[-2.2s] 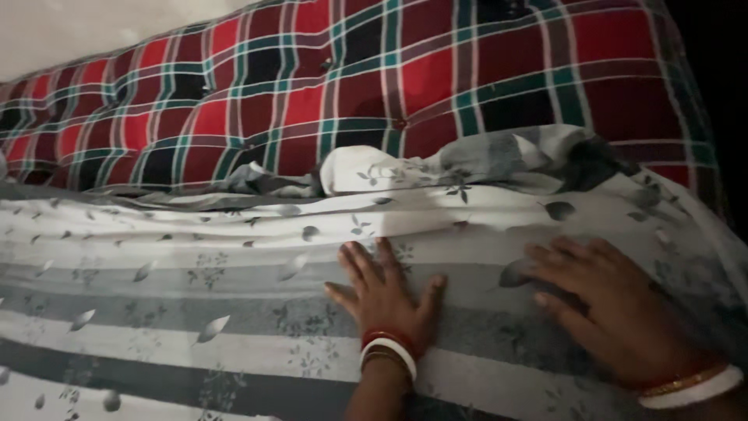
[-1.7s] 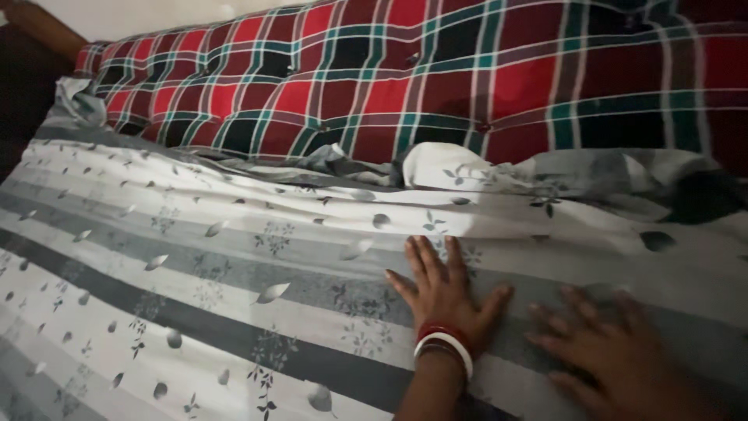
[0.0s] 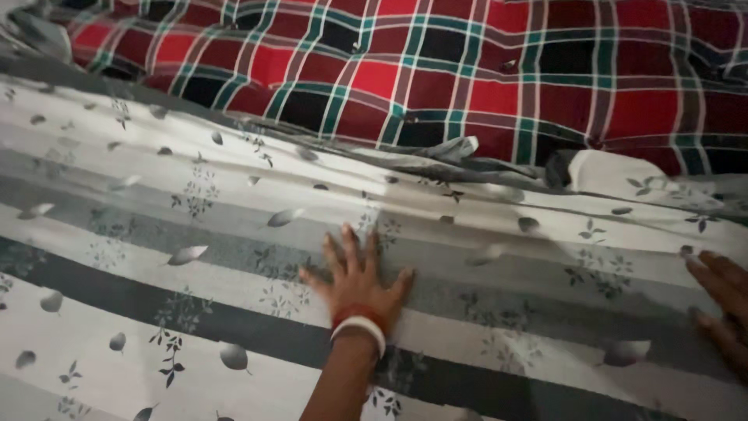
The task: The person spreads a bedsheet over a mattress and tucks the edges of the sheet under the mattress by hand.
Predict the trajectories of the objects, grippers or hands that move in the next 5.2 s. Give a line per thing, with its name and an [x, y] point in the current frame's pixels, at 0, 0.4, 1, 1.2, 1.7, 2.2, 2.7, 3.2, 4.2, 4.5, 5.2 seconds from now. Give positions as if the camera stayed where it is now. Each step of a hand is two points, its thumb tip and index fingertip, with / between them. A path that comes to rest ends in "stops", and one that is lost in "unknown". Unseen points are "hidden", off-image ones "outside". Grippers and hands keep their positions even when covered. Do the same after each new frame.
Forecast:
grey and white striped leaf-print bedsheet: [316, 281] [234, 270] [214, 282] [213, 283] [213, 282] [205, 281] [205, 285] [167, 272] [91, 237] [79, 235] [65, 236]
left hand: [410, 273]/[372, 230] [407, 260]/[371, 219] [402, 259]/[369, 217] [403, 261]/[371, 221] [402, 261]/[370, 221] [401, 270]/[376, 243] [400, 277]/[379, 243] [354, 292]/[333, 252] [216, 232]/[183, 212] [226, 239]/[193, 215] [229, 242]/[195, 220]
right hand: [689, 309]/[695, 267] [547, 313]/[546, 268] [453, 238]/[442, 217] [414, 203]/[410, 169] [411, 179]/[415, 168] [330, 245]/[315, 219] [286, 260]/[272, 232] [311, 212]/[308, 182] [302, 210]/[310, 181] [231, 235]/[221, 206] [201, 177]/[195, 151]

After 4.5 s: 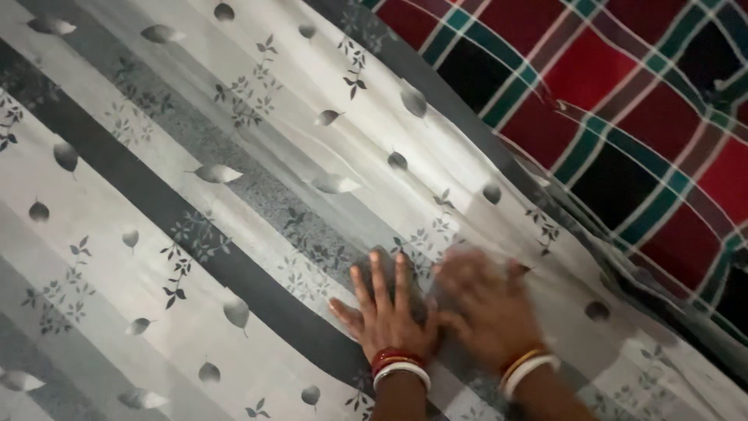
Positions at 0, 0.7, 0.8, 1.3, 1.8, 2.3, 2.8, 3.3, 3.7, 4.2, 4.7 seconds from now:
grey and white striped leaf-print bedsheet: [269, 228] [252, 222] [248, 218] [215, 197] [204, 168] [182, 121] [177, 120] [161, 123] [149, 113] [140, 108] [114, 105]
left hand: [432, 301]/[399, 251] [430, 301]/[399, 256] [430, 302]/[400, 257] [394, 273]/[351, 237] [350, 185]/[313, 147] [351, 194]/[321, 155] [352, 193]/[324, 157] [362, 218]/[332, 184] [355, 206]/[322, 179] [356, 201]/[320, 160] [353, 189]/[323, 162]
right hand: [449, 312]/[447, 269] [438, 224]/[439, 177] [443, 220]/[443, 171] [450, 217]/[447, 174] [451, 216]/[448, 174] [454, 226]/[454, 188] [450, 218]/[455, 186] [304, 181]/[298, 172] [296, 129]/[304, 88] [301, 81]/[289, 33] [312, 78]/[304, 34]

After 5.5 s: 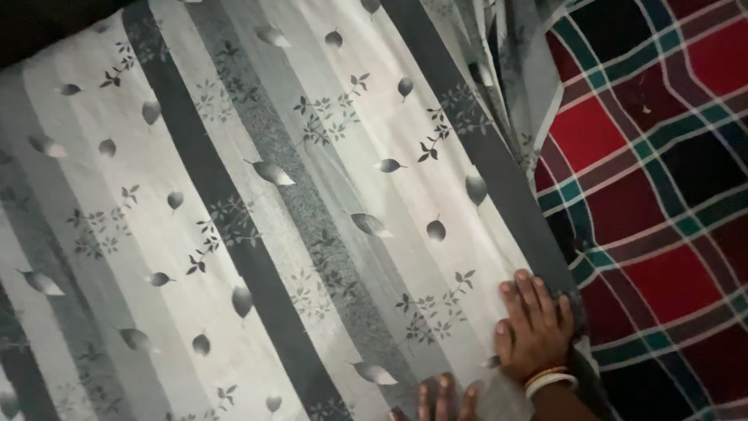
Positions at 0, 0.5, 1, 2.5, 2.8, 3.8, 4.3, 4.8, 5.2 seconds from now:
grey and white striped leaf-print bedsheet: [292, 228] [286, 211] [288, 203] [306, 160] [310, 149] [314, 101] [313, 107] [316, 108] [323, 93]
left hand: [476, 395]/[466, 388] [405, 284]/[373, 240] [487, 241]/[470, 193] [403, 198]/[387, 152] [403, 203]/[388, 153] [399, 210]/[384, 161] [399, 206]/[382, 167] [395, 210]/[378, 174] [407, 199]/[395, 154]
right hand: [507, 321]/[509, 286] [506, 328]/[510, 290] [507, 327]/[511, 290] [506, 327]/[509, 297] [505, 332]/[509, 304] unknown

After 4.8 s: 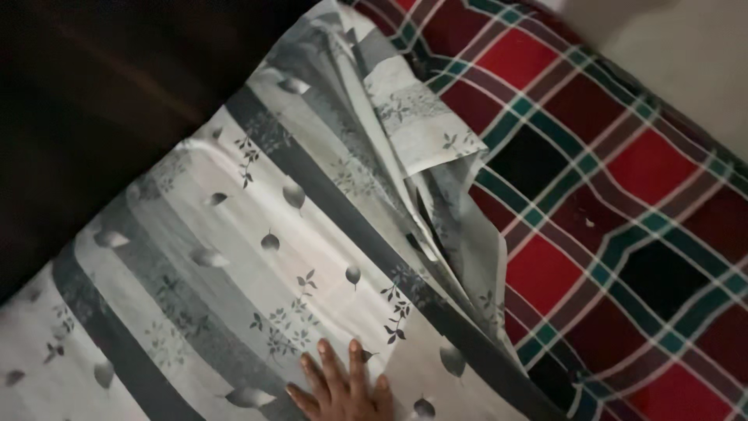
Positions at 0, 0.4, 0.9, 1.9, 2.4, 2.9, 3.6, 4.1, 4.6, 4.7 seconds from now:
grey and white striped leaf-print bedsheet: [275, 275] [276, 276] [309, 276] [327, 281] [325, 282] [329, 276] stops
left hand: [381, 376]/[354, 344] [389, 379]/[363, 336] [441, 280]/[413, 224] [431, 274]/[411, 225] [423, 269]/[413, 262] [421, 280]/[421, 274] [428, 276]/[426, 256] [433, 286]/[428, 235] [426, 283]/[424, 244] [420, 275]/[423, 242]
right hand: outside/[530, 398] outside outside/[546, 413] [376, 397]/[379, 345] [405, 383]/[409, 334] [493, 351]/[520, 332] [532, 344]/[527, 346] [550, 335]/[568, 335] [551, 307]/[570, 293] [496, 341]/[502, 311]

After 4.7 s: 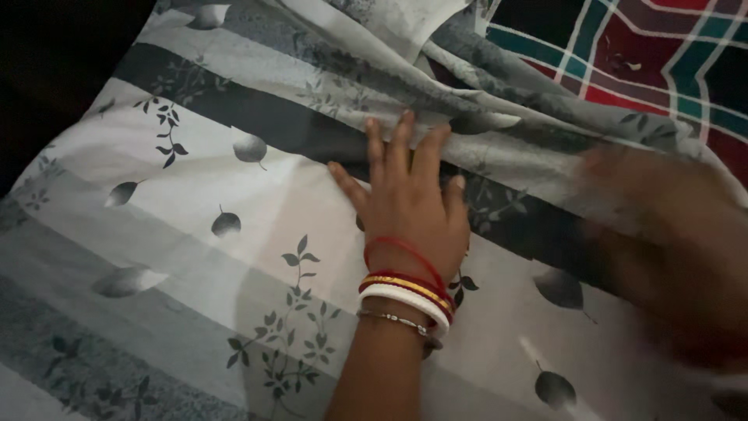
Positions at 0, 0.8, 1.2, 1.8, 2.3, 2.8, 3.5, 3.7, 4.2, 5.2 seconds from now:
grey and white striped leaf-print bedsheet: [327, 234] [312, 231] [301, 238] [299, 242] [300, 239] [319, 239] [351, 239] [355, 242] [399, 270] [470, 329]
left hand: [456, 183]/[443, 130] [432, 143]/[367, 96] [361, 130]/[274, 106] [305, 132]/[242, 108] [350, 133]/[301, 101] [464, 177]/[436, 127] [595, 283]/[566, 204] [594, 316]/[574, 223] [597, 298]/[598, 193] [624, 372]/[597, 295]
right hand: [602, 229]/[596, 177] [418, 243]/[383, 179] [342, 201]/[316, 159] [286, 196]/[243, 151] [416, 292]/[400, 228] [505, 294]/[507, 208] [573, 331]/[571, 259] [576, 305]/[577, 237] [574, 283]/[570, 221] outside

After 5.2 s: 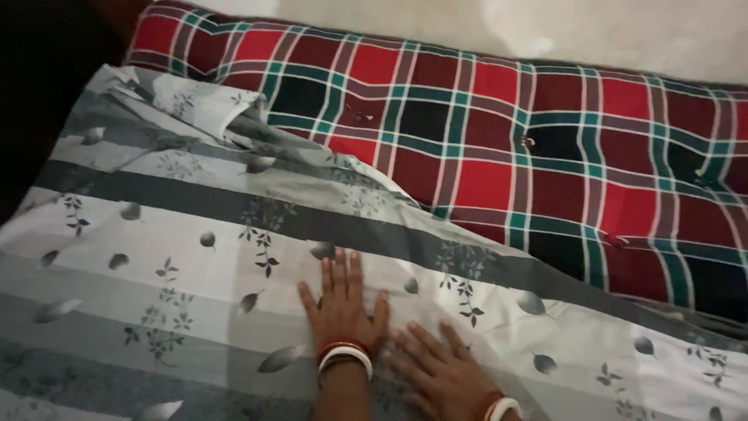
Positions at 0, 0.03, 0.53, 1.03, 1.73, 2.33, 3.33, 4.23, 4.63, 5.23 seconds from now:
grey and white striped leaf-print bedsheet: [269, 287] [271, 288] [272, 292] [266, 291] [260, 293] [261, 294] [268, 293] [347, 313] [367, 302] [367, 299]
left hand: [379, 294]/[352, 253] [381, 294]/[352, 253] [380, 295]/[352, 253] [381, 296]/[352, 253] [381, 296]/[353, 258] [381, 298]/[353, 254] [380, 296]/[352, 254] [482, 304]/[458, 267] [487, 303]/[457, 263] [484, 301]/[455, 270]
right hand: [403, 387]/[384, 343] [408, 394]/[388, 349] [411, 350]/[402, 301] [469, 258]/[476, 236] [431, 291]/[435, 264] [462, 228]/[463, 191] [492, 385]/[477, 332] [533, 358]/[514, 312] [568, 355]/[546, 329] [612, 308]/[610, 307]

